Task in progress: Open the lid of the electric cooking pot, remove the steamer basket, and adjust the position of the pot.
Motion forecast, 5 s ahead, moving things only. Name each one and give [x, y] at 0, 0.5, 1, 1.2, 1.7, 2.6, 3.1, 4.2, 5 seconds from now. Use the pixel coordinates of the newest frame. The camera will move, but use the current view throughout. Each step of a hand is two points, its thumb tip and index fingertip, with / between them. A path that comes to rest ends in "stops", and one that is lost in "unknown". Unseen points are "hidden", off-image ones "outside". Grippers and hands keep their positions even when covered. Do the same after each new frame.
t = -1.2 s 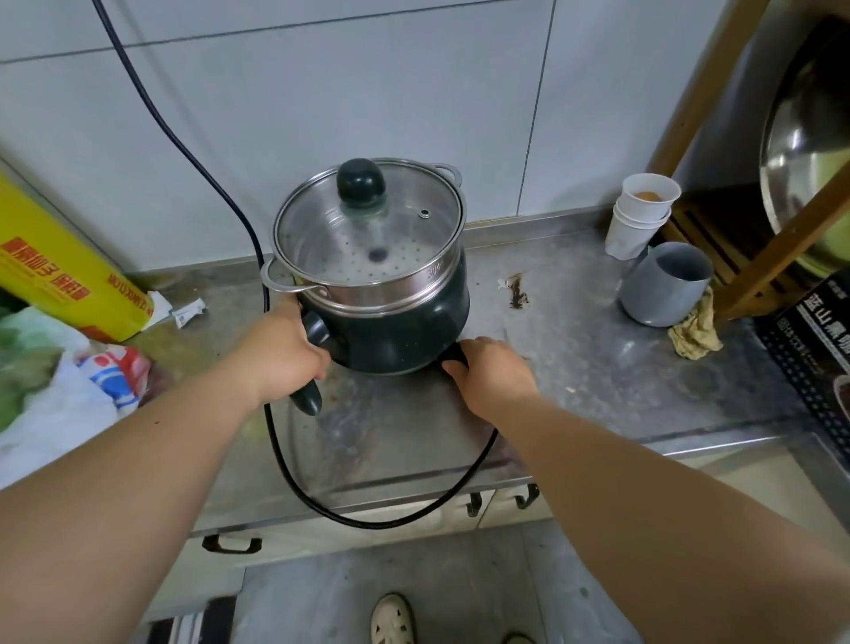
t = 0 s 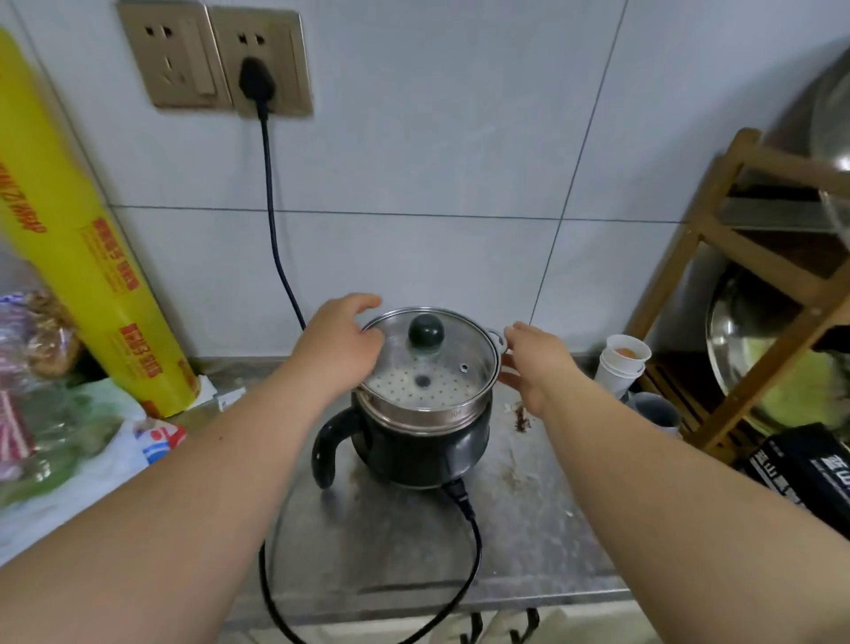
dark green electric cooking pot: [418, 451] [418, 451] [418, 451] [418, 451] [418, 451] [418, 451] [418, 451] [422, 425] [427, 299]
glass lid with green knob: [425, 356] [444, 358] [528, 292] [582, 351] [587, 405] [433, 376] [443, 382] [427, 363] [400, 190]
stainless steel steamer basket: [425, 412] [438, 410] [595, 417] [644, 471] [648, 514] [664, 503] stops
black power cord: [292, 299] [292, 299] [292, 299] [292, 299] [292, 299] [292, 299] [292, 299] [292, 299] [476, 443]
left hand: [368, 324]/[379, 290] [441, 336]/[441, 303] [511, 264]/[500, 223] [566, 322]/[557, 282] [578, 376]/[572, 334] [427, 352]/[422, 317] [441, 361]/[437, 329] [369, 435]/[368, 425] [317, 309]/[314, 294]
right hand: [503, 339]/[499, 330] [496, 356]/[492, 358] [684, 419]/[675, 421] [739, 485]/[725, 486] [728, 535]/[712, 537] [560, 411]/[556, 400] [552, 418]/[548, 408] [505, 459]/[498, 448] [524, 405]/[517, 402]

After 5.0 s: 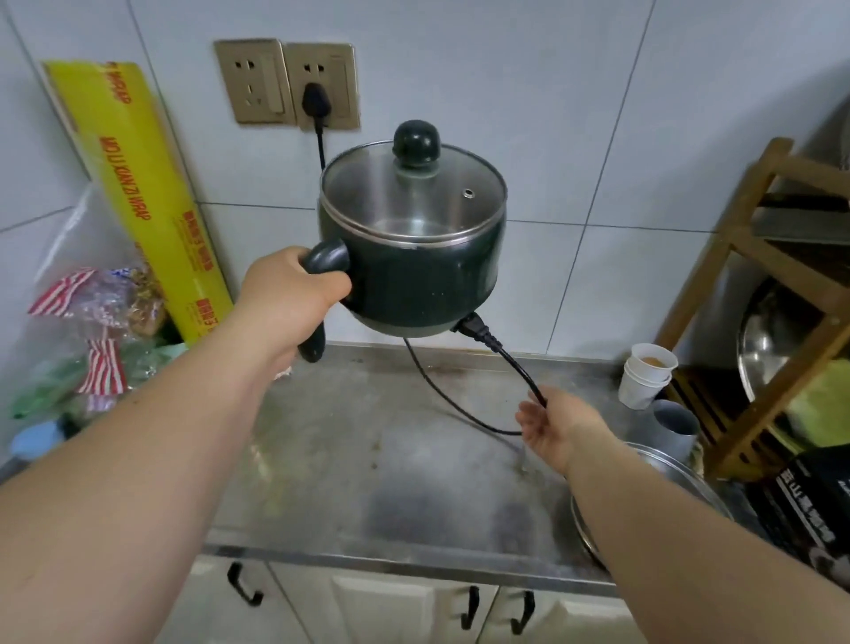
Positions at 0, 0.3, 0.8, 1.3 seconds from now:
dark green electric cooking pot: [412, 266] [360, 365] [361, 406] [375, 412]
glass lid with green knob: [413, 189] [359, 292] [361, 358] [372, 368]
black power cord: [478, 422] [502, 361] [510, 350] [508, 353]
left hand: [342, 285]/[341, 271] [307, 381]/[304, 378] [367, 441]/[360, 450] [411, 440]/[397, 452]
right hand: [532, 397]/[526, 393] [539, 356]/[537, 354] [517, 363]/[528, 365] [510, 385]/[512, 382]

